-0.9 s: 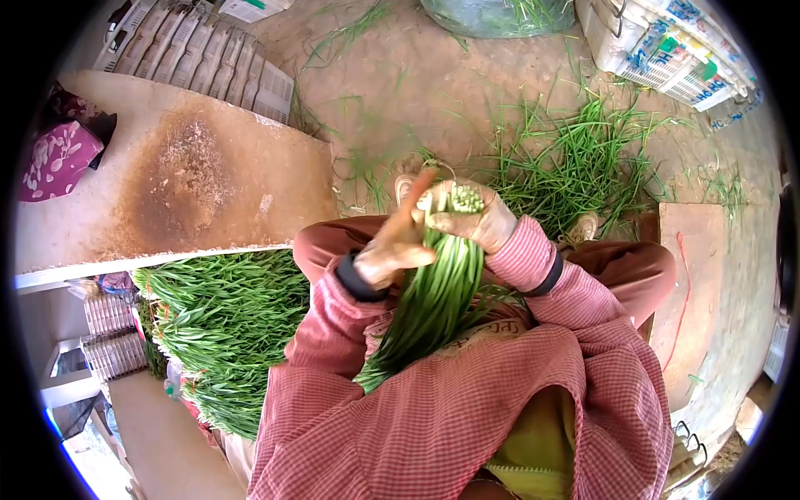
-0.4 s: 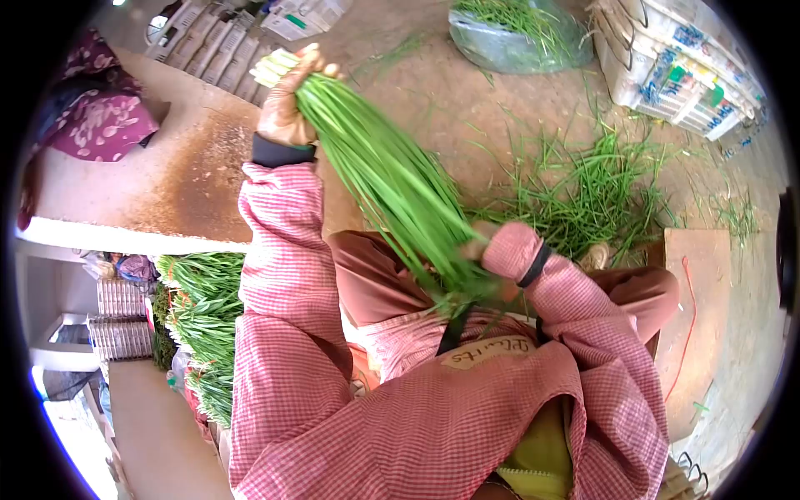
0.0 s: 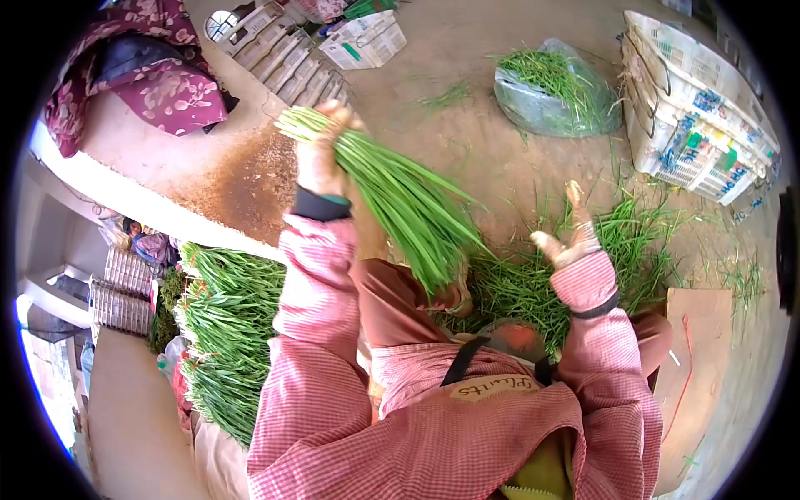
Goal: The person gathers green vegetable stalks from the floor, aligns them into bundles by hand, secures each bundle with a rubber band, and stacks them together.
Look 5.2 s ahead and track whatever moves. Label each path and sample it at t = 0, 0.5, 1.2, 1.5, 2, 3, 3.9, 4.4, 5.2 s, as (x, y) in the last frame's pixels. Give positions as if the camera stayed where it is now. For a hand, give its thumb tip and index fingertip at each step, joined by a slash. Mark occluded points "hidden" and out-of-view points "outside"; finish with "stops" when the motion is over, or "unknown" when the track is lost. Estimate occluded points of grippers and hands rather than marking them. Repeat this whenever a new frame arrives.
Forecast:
bundle of green stalks: (390, 190) (349, 198) (361, 223) (442, 239) (467, 254) (454, 258) (466, 278) (451, 278) (661, 298)
left hand: (346, 113)/(336, 106) (334, 196)/(346, 160) (306, 161)/(329, 151) (354, 158)/(355, 148) (408, 183)/(401, 161) (399, 206)/(448, 171) (496, 255)/(497, 233) (472, 253)/(482, 216) (655, 268)/(658, 212)
right hand: (533, 241)/(575, 189) (403, 231)/(415, 193) (413, 267)/(409, 246) (481, 278)/(459, 259) (487, 295)/(480, 269) (468, 301)/(448, 281) (515, 177)/(516, 168) (589, 68)/(596, 79) (637, 373)/(643, 346)

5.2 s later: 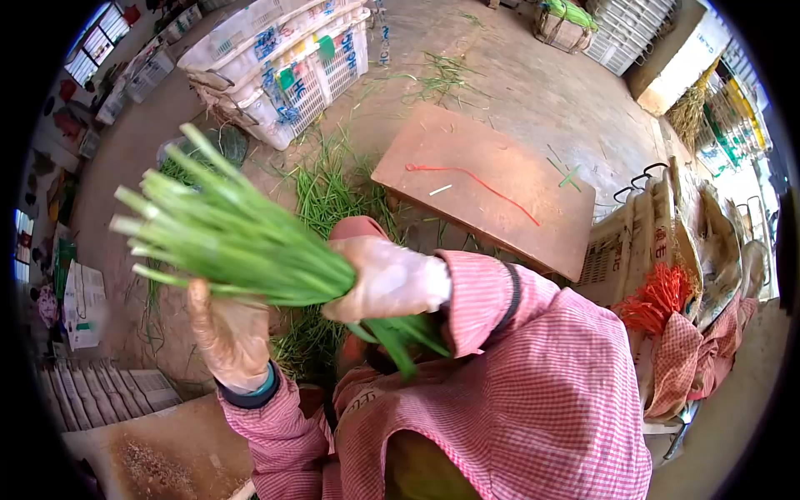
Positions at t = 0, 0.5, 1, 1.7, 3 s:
bundle of green stalks: (275, 254) (473, 203) (480, 262) (480, 262) hidden
pile of loose green leaf scraps: (331, 219) (331, 219) (331, 219) (331, 219) (244, 184)
left hand: (197, 285)/(201, 231) (198, 376)/(189, 362) (238, 472)/(227, 459) (166, 373)/(168, 358) (242, 198)/(242, 209)
right hand: (330, 310)/(316, 288) (484, 206)/(511, 174) (505, 232)/(513, 201) (397, 186)/(398, 160) (263, 189)/(272, 179)

